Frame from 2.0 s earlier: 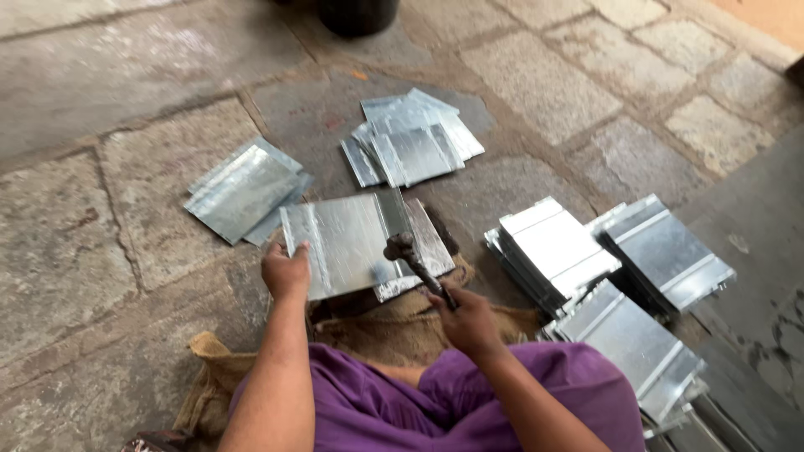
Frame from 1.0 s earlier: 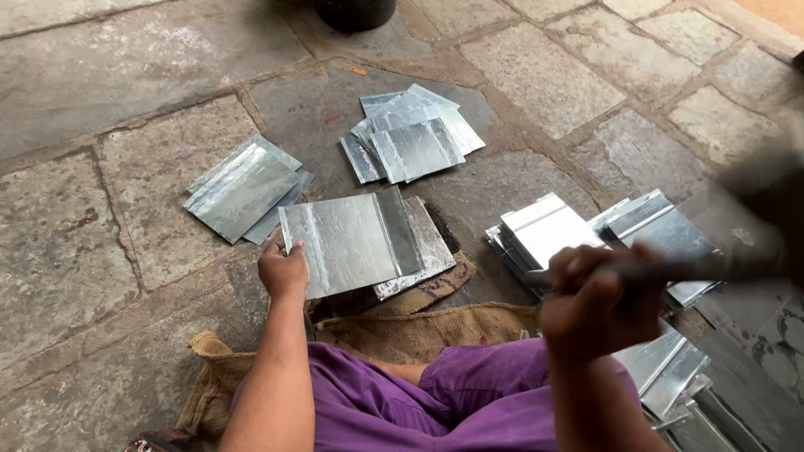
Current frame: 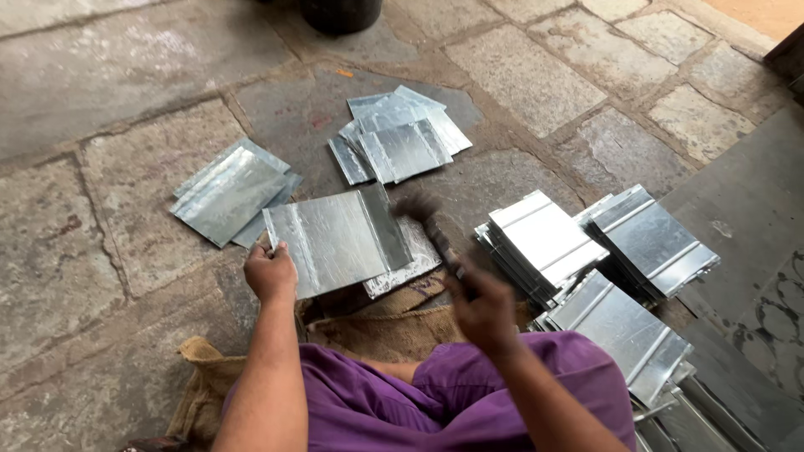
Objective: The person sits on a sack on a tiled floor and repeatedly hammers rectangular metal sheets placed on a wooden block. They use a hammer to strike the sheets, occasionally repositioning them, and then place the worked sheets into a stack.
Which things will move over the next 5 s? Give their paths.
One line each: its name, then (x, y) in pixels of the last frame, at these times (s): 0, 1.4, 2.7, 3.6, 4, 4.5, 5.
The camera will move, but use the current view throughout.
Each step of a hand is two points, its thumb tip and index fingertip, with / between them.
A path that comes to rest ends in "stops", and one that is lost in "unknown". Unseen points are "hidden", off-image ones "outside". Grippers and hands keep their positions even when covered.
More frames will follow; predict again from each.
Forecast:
hammer: (438, 239) (446, 280) (507, 297) (553, 225) (427, 280) (475, 280) (679, 294)
left hand: (282, 244)/(278, 247) (290, 247)/(268, 248) (304, 248)/(265, 269) (306, 247)/(271, 267) stops
right hand: (449, 287)/(451, 270) (455, 307)/(453, 312) (470, 313)/(470, 301) (517, 291)/(529, 264) (440, 314)/(440, 307) (451, 308)/(454, 297) (537, 287)/(530, 278)

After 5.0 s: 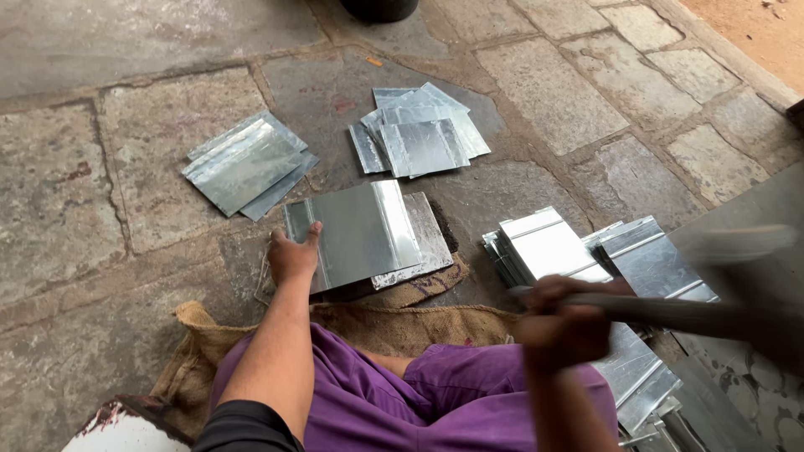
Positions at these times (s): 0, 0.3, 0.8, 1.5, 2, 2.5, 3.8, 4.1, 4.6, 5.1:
hammer: (691, 316) (469, 239) (431, 268) (455, 240) (421, 272) (499, 274) (425, 262) (647, 231) (524, 194) (437, 224)
rectangular metal sheet: (352, 235) (354, 238) (354, 232) (359, 241) (355, 241) (358, 244) (357, 243) (358, 245) stops
right hand: (549, 291)/(543, 281) (470, 282)/(471, 278) (442, 303)/(444, 291) (462, 286)/(460, 278) (443, 299)/(444, 295) (480, 293)/(481, 286) (439, 295)/(437, 286) (550, 279)/(560, 255) (509, 258)/(508, 244) (449, 274)/(448, 266)

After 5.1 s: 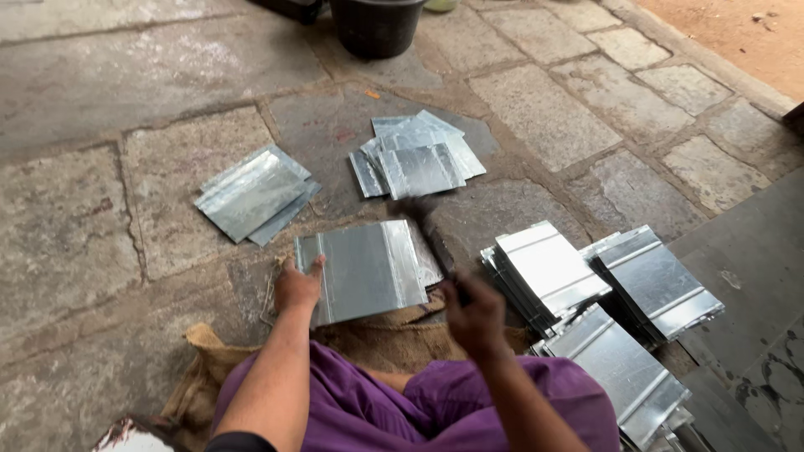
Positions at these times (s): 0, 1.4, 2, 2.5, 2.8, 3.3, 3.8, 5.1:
hammer: (433, 241) (530, 201) (510, 202) (477, 205) (419, 253) (414, 248) (417, 241) (438, 247)
right hand: (447, 288)/(446, 281) (493, 264)/(495, 247) (480, 261)/(479, 251) (467, 261)/(467, 249) (439, 277)/(437, 270) (430, 270)/(431, 262) (427, 276)/(431, 270) (449, 291)/(453, 278)

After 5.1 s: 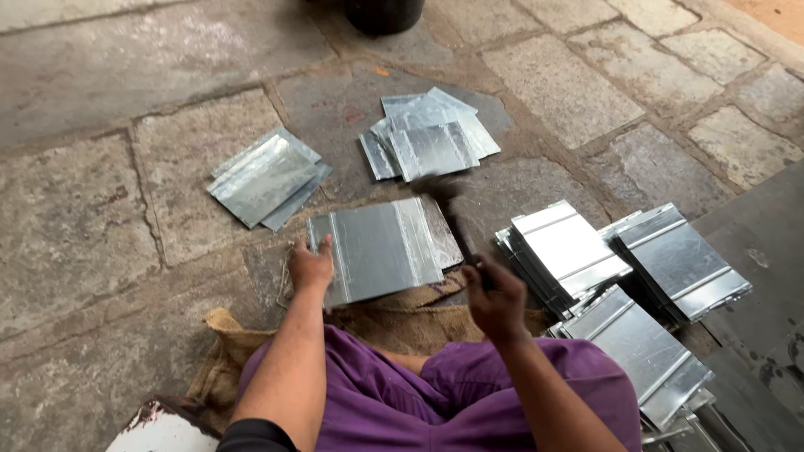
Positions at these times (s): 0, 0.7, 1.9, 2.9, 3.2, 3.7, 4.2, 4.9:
hammer: (455, 226) (460, 249) (449, 243) (456, 263) stops
rectangular metal sheet: (374, 251) (365, 249) (361, 245) (428, 136) stops
left hand: (329, 236)/(303, 242) (321, 234)/(306, 247) (312, 231)/(300, 243) (349, 192)/(346, 198) (328, 231)/(326, 236) (330, 240)/(328, 244) (331, 241)/(329, 245) (335, 238)/(334, 239)
right hand: (466, 270)/(471, 256) (468, 292)/(468, 279) (465, 277)/(466, 273) (480, 270)/(473, 256) (485, 256)/(485, 244) (607, 266)/(602, 274) (592, 267)/(592, 279) (584, 263)/(585, 266)

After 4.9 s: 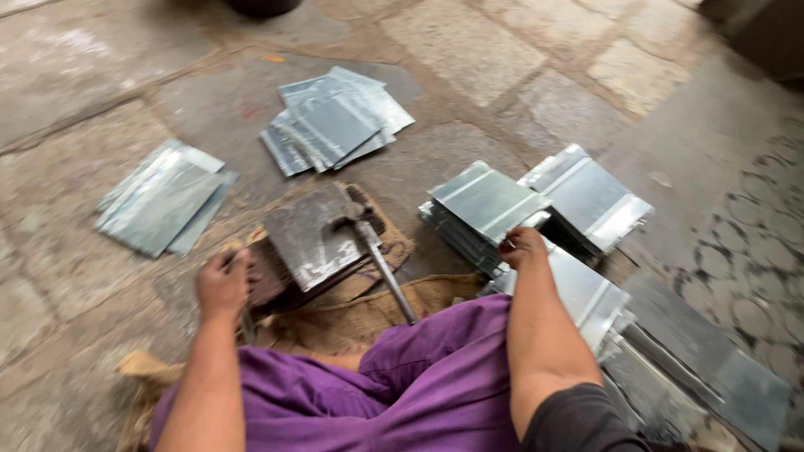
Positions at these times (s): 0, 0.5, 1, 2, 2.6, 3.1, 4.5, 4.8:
hammer: (379, 260) (379, 260) (379, 260) (379, 260) (386, 245) (547, 192) (425, 213) (390, 180)
rectangular metal sheet: (487, 201) (485, 201) (475, 195) (270, 274) (269, 267) (269, 262) (279, 256) (278, 257)
left hand: (244, 253)/(245, 254) (256, 255)/(259, 255) (263, 264)/(263, 264) (205, 273)/(213, 281) (232, 257)/(200, 265) (238, 248)/(216, 258) stops
right hand: (508, 225)/(510, 228) (510, 213)/(508, 219) (483, 211)/(486, 212) (388, 235)/(386, 225) (391, 256)/(393, 248) (453, 219)/(459, 207) (376, 245)/(378, 231) (398, 216)/(404, 217)

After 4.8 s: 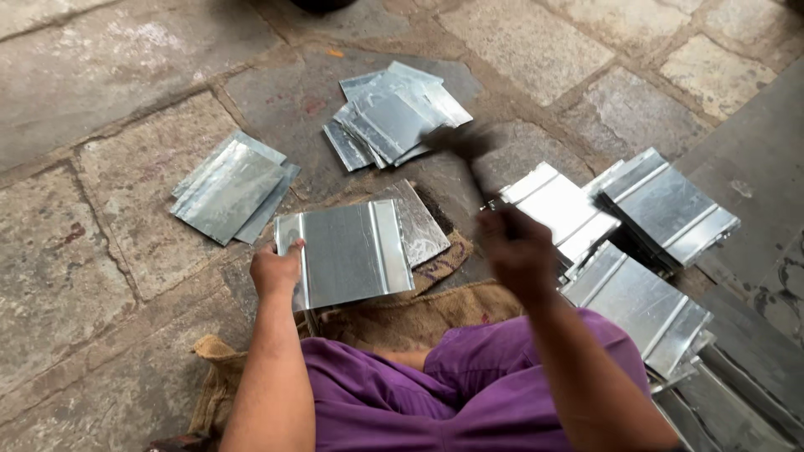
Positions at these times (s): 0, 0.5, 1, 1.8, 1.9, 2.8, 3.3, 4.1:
hammer: (477, 180) (433, 237) (555, 240) (432, 246) (456, 217) (431, 256) (602, 203) (441, 227)
rectangular metal sheet: (343, 254) (343, 249) (339, 244) (339, 249) (337, 244) (331, 239) (342, 249) (347, 250)
right hand: (483, 216)/(487, 218) (447, 246)/(443, 240) (501, 255)/(499, 245) (450, 265)/(450, 250) (475, 251)/(475, 230) (449, 270)/(448, 264) (510, 237)/(503, 217) (452, 245)/(457, 244)

